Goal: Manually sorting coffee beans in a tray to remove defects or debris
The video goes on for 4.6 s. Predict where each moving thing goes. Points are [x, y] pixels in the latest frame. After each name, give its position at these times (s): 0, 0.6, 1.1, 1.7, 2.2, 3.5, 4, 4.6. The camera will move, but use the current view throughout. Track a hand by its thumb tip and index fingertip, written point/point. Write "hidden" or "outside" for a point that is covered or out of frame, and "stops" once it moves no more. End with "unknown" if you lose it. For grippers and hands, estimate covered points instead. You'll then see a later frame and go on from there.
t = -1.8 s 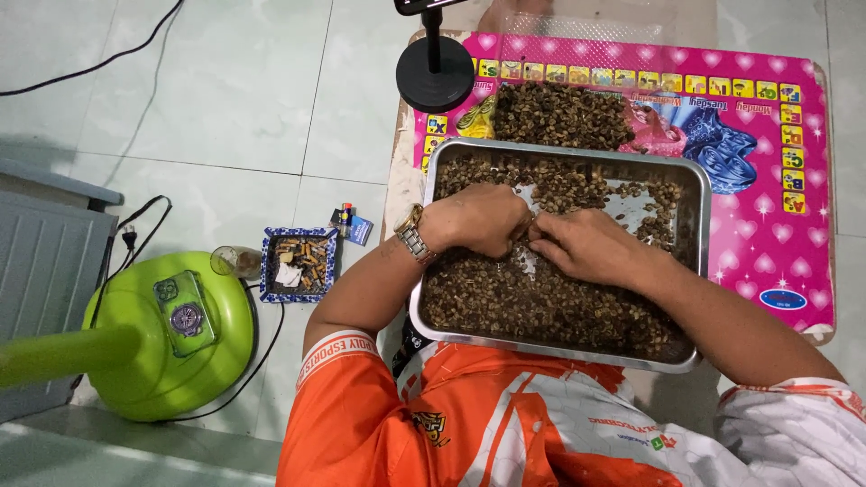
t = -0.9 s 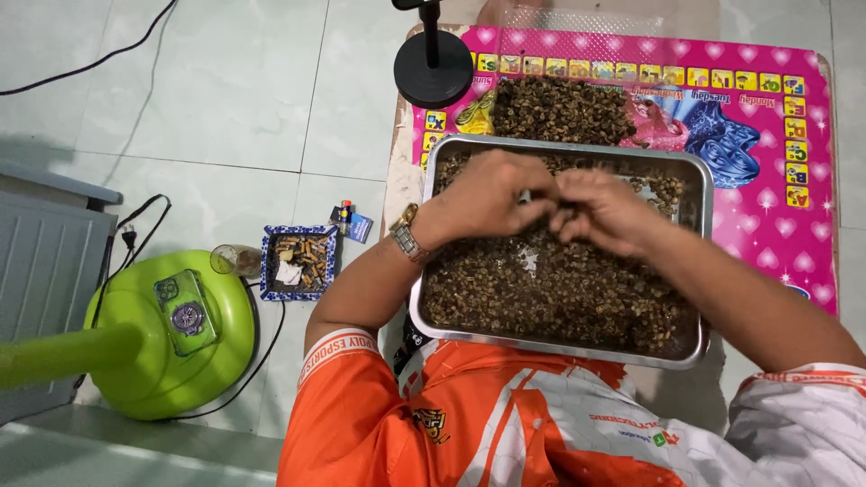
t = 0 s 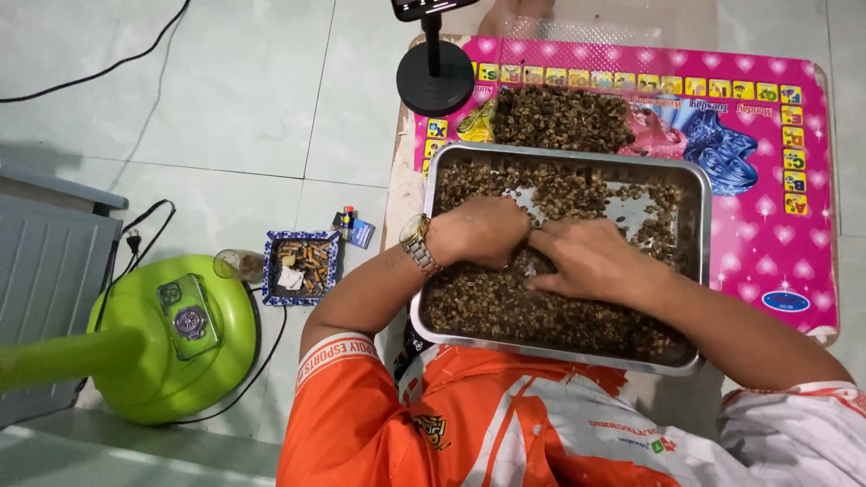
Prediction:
right hand: [534, 280]/[540, 249] [542, 258]/[543, 252] [543, 251]/[545, 246] [545, 250]/[548, 246] [543, 253]/[546, 249] [544, 249]/[550, 246] stops

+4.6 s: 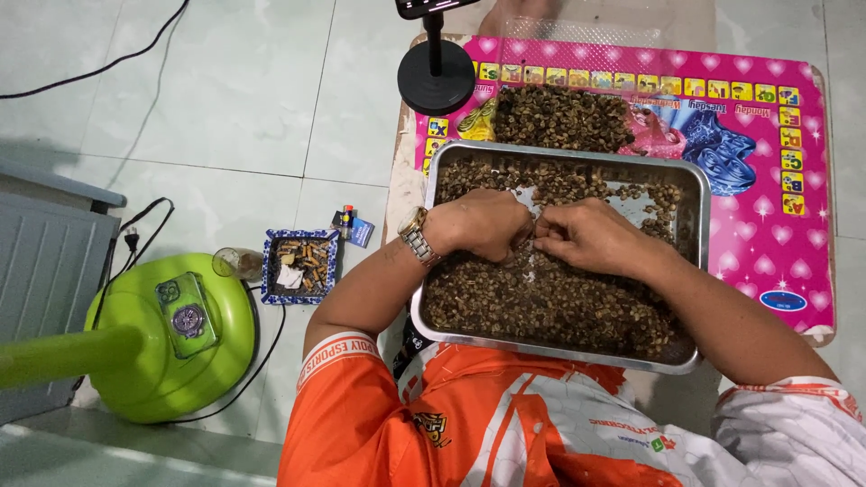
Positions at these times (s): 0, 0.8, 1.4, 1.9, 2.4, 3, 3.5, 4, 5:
left hand: [505, 260]/[502, 247] [516, 232]/[516, 234] [559, 226]/[562, 218] [549, 228]/[551, 222] [548, 235]/[549, 223] [545, 238]/[548, 224] [545, 240]/[547, 227] [545, 241]/[546, 227] [522, 250]/[524, 236]
right hand: [545, 243]/[554, 245] [545, 246]/[545, 244] [564, 197]/[546, 204] [560, 198]/[531, 211] [557, 197]/[542, 217] [551, 196]/[553, 222] [548, 199]/[557, 221] [546, 199]/[554, 222] [602, 134]/[597, 116]

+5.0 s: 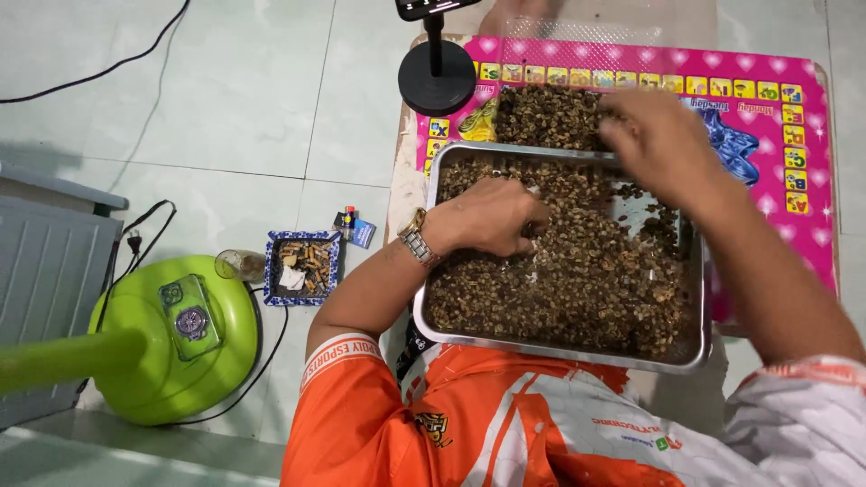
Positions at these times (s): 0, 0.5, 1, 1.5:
left hand: [525, 249]/[527, 235] [506, 258]/[506, 247] [526, 232]/[524, 227] [519, 233]/[518, 216]
right hand: [605, 132]/[599, 114] [548, 275]/[550, 258] [558, 239]/[560, 238] [562, 237]/[559, 232]

